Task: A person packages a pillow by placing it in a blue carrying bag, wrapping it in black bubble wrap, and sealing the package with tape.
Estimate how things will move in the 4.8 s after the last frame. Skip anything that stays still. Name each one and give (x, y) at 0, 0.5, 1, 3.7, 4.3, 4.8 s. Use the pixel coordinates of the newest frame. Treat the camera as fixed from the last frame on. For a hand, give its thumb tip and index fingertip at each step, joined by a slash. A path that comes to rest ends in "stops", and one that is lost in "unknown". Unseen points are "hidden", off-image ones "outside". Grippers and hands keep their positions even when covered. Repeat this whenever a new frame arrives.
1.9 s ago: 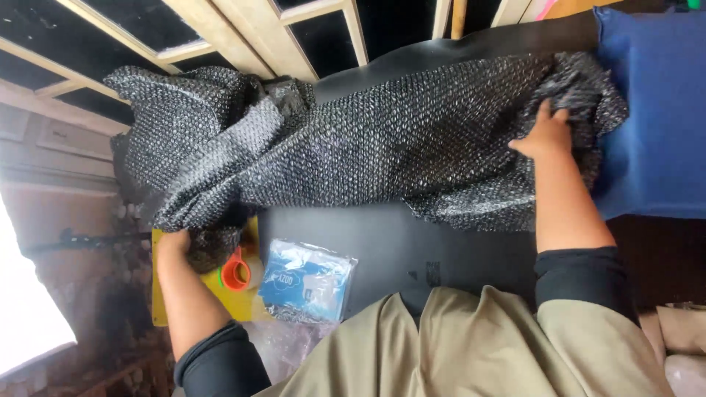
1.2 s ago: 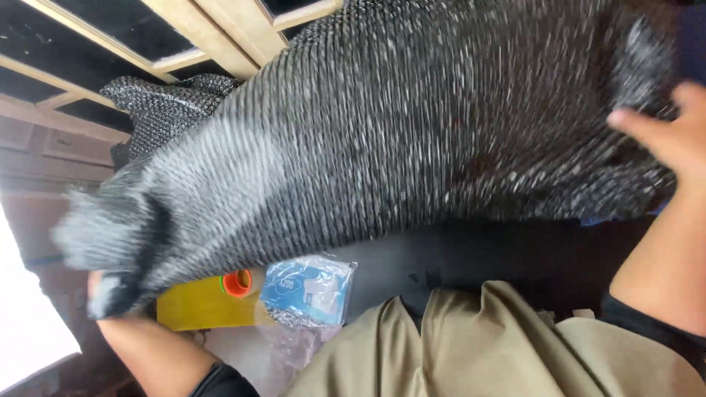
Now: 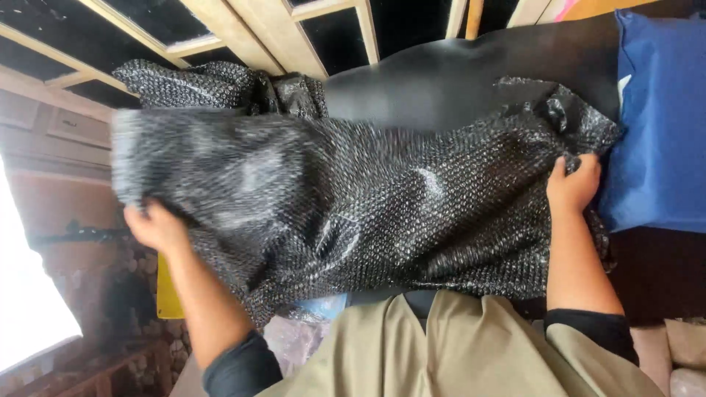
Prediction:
black bubble wrap sheet: (359, 204) (322, 175) (333, 180) (262, 233) stops
blue carrying bag with pillow: (664, 121) (664, 121) (664, 121) (664, 121) outside (529, 170)
left hand: (153, 203)/(146, 198) (116, 178)/(94, 196) (393, 255)/(376, 222) (523, 165)/(522, 162) (629, 182)/(584, 168) (391, 290)/(359, 261)
right hand: (558, 158)/(573, 158) (495, 115)/(517, 94) (555, 176)/(553, 183) (686, 209)/(677, 200) unknown

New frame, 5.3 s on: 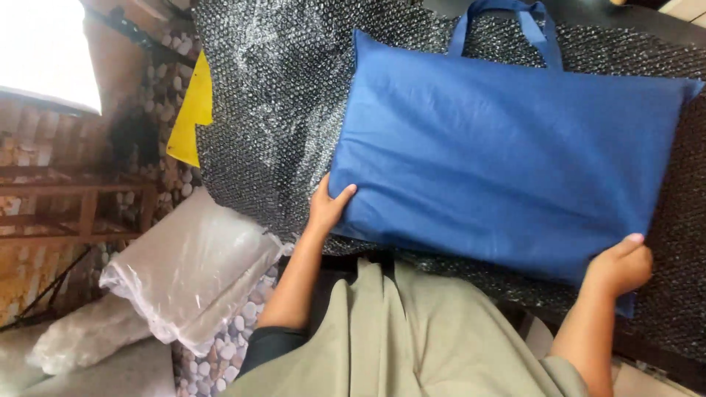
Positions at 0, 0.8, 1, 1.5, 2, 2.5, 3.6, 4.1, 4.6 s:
black bubble wrap sheet: (292, 121) (292, 121) (290, 123) (281, 131) (384, 139) (415, 138) (413, 145) (416, 146) (671, 209)
blue carrying bag with pillow: (507, 165) (555, 174) (555, 174) (555, 174) (555, 174) (555, 174) (555, 174) (555, 174) (535, 155)
left hand: (353, 187)/(339, 173) (241, 190)/(252, 203) (257, 183)/(258, 205) (211, 199)/(206, 194) (389, 261)/(403, 253) (369, 219)/(367, 184) (288, 213)/(286, 197) (417, 225)/(420, 166) (434, 231)/(424, 162)
right hand: (642, 236)/(631, 249) (369, 214)/(356, 181) (376, 211)/(361, 181) (366, 218)/(362, 182) (391, 205)/(433, 149) (452, 184)/(487, 157) (428, 243)/(424, 196) (629, 247)/(653, 233) (587, 230)/(613, 222)

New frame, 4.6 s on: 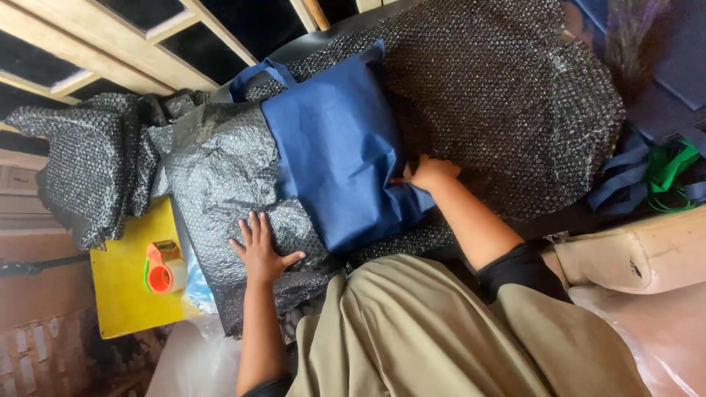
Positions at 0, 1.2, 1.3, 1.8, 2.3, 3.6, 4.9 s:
black bubble wrap sheet: (441, 127) (294, 167) (292, 168) (282, 177) (293, 177) (302, 171) (295, 166)
blue carrying bag with pillow: (336, 154) hidden hidden (258, 74) stops
left hand: (307, 255)/(262, 213) (297, 228)/(266, 221) (300, 223)/(297, 211) (284, 218)/(252, 196) (286, 221)/(267, 216) (282, 217)/(276, 201) (254, 191)/(253, 167)
right hand: (400, 179)/(422, 159) (290, 269)/(297, 256) (286, 269)/(295, 252) (307, 267)/(288, 233) (321, 281)/(310, 256) (369, 52)/(376, 44) (274, 165)/(267, 159)

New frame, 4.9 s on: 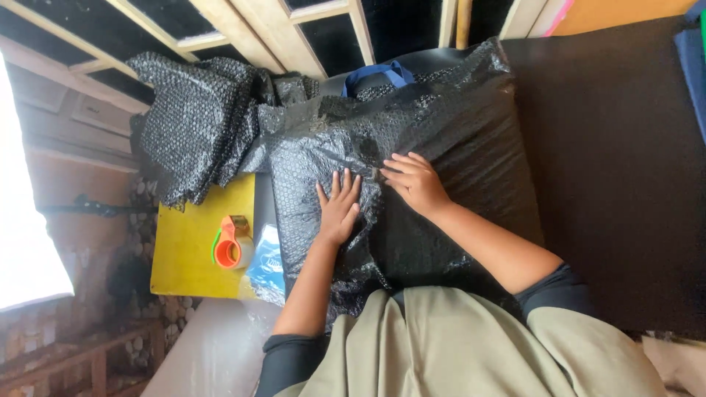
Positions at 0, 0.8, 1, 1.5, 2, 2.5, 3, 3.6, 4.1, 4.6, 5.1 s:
black bubble wrap sheet: (392, 182) (396, 183) (396, 181) (400, 189) (427, 187) (531, 181) (539, 172) stops
blue carrying bag with pillow: (377, 77) (377, 77) (377, 77) (380, 80) (408, 72) (520, 47) (516, 52) hidden hidden hidden hidden
orange tape dispenser: (232, 245) (232, 245) (232, 245) (232, 245) (232, 245) (232, 245) (232, 245) (232, 245) (232, 245) (226, 238) (351, 279)
left hand: (359, 202)/(360, 176) (371, 219)/(343, 172) (324, 224)/(286, 197) (283, 234)/(269, 225) (337, 229)/(313, 216) (427, 195)/(384, 178) (310, 279)/(278, 279) (270, 293)/(264, 305) (244, 271)/(212, 277) (242, 244)/(229, 243) (346, 316)/(346, 298)
right hand: (386, 181)/(380, 173) (369, 201)/(359, 180) (370, 201)/(360, 180) (404, 184)/(407, 154) (547, 209)/(575, 196) (568, 189)/(598, 150) (523, 203)/(524, 196) (508, 233)/(504, 224) (463, 263)/(457, 252) (439, 278)/(433, 266) (383, 267)/(401, 261)

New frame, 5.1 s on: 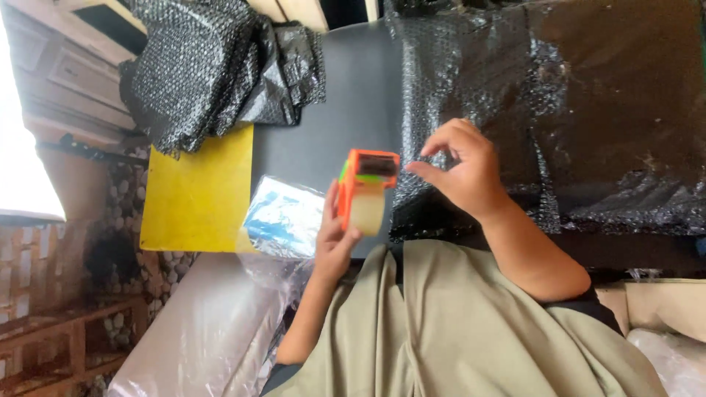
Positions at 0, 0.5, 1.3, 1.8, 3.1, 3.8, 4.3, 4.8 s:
orange tape dispenser: (365, 193) (404, 196) (436, 202) (428, 200) (440, 220) (442, 224) (439, 236) (410, 243)
strip of clear tape: hidden hidden hidden hidden hidden (486, 219) (518, 205) (465, 210)
left hand: (360, 231)/(360, 214) (410, 232)/(408, 213) (434, 236)/(432, 218) (424, 222)/(418, 225) (420, 223)/(416, 236) (432, 249)/(416, 250) (423, 253)/(397, 255) (393, 262)/(378, 262)
right hand: (405, 162)/(424, 156) (435, 174)/(439, 162) (465, 179)/(467, 177) (454, 174)/(456, 179) (463, 198)/(475, 198) (493, 219)/(498, 210) (541, 194)/(552, 185) (476, 188)/(483, 187)

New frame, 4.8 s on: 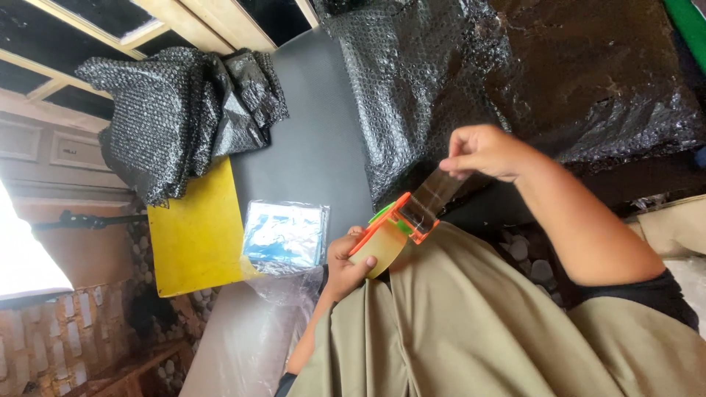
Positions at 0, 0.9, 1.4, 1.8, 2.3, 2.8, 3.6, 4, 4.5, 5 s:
black bubble wrap sheet: (507, 77) (507, 77) (507, 77) (507, 77) (501, 53) (504, 55) (498, 59) (499, 52) (501, 44) (501, 38)
orange tape dispenser: (388, 236) (274, 186) (288, 194) stops
strip of clear tape: (438, 190) (449, 159) (577, 80) outside (507, 12) outside outside (473, 32) (467, 28) (468, 24)
left hand: (377, 259)/(365, 262) (292, 198)/(279, 207) (366, 143)/(355, 129) (471, 104)/(469, 70) (474, 105)/(462, 72) (473, 71)/(467, 75) (468, 76)/(463, 81) (466, 81)/(460, 83) (467, 80)/(464, 80) (466, 78)/(465, 80)
right hand: (442, 166)/(449, 162) (461, 183)/(470, 167) (583, 89)/(599, 62) (533, 46)/outside (484, 63)/outside (485, 62)/outside (510, 41)/(491, 20) (472, 73)/(459, 57) (465, 58)/(459, 42) (466, 39)/(471, 30)

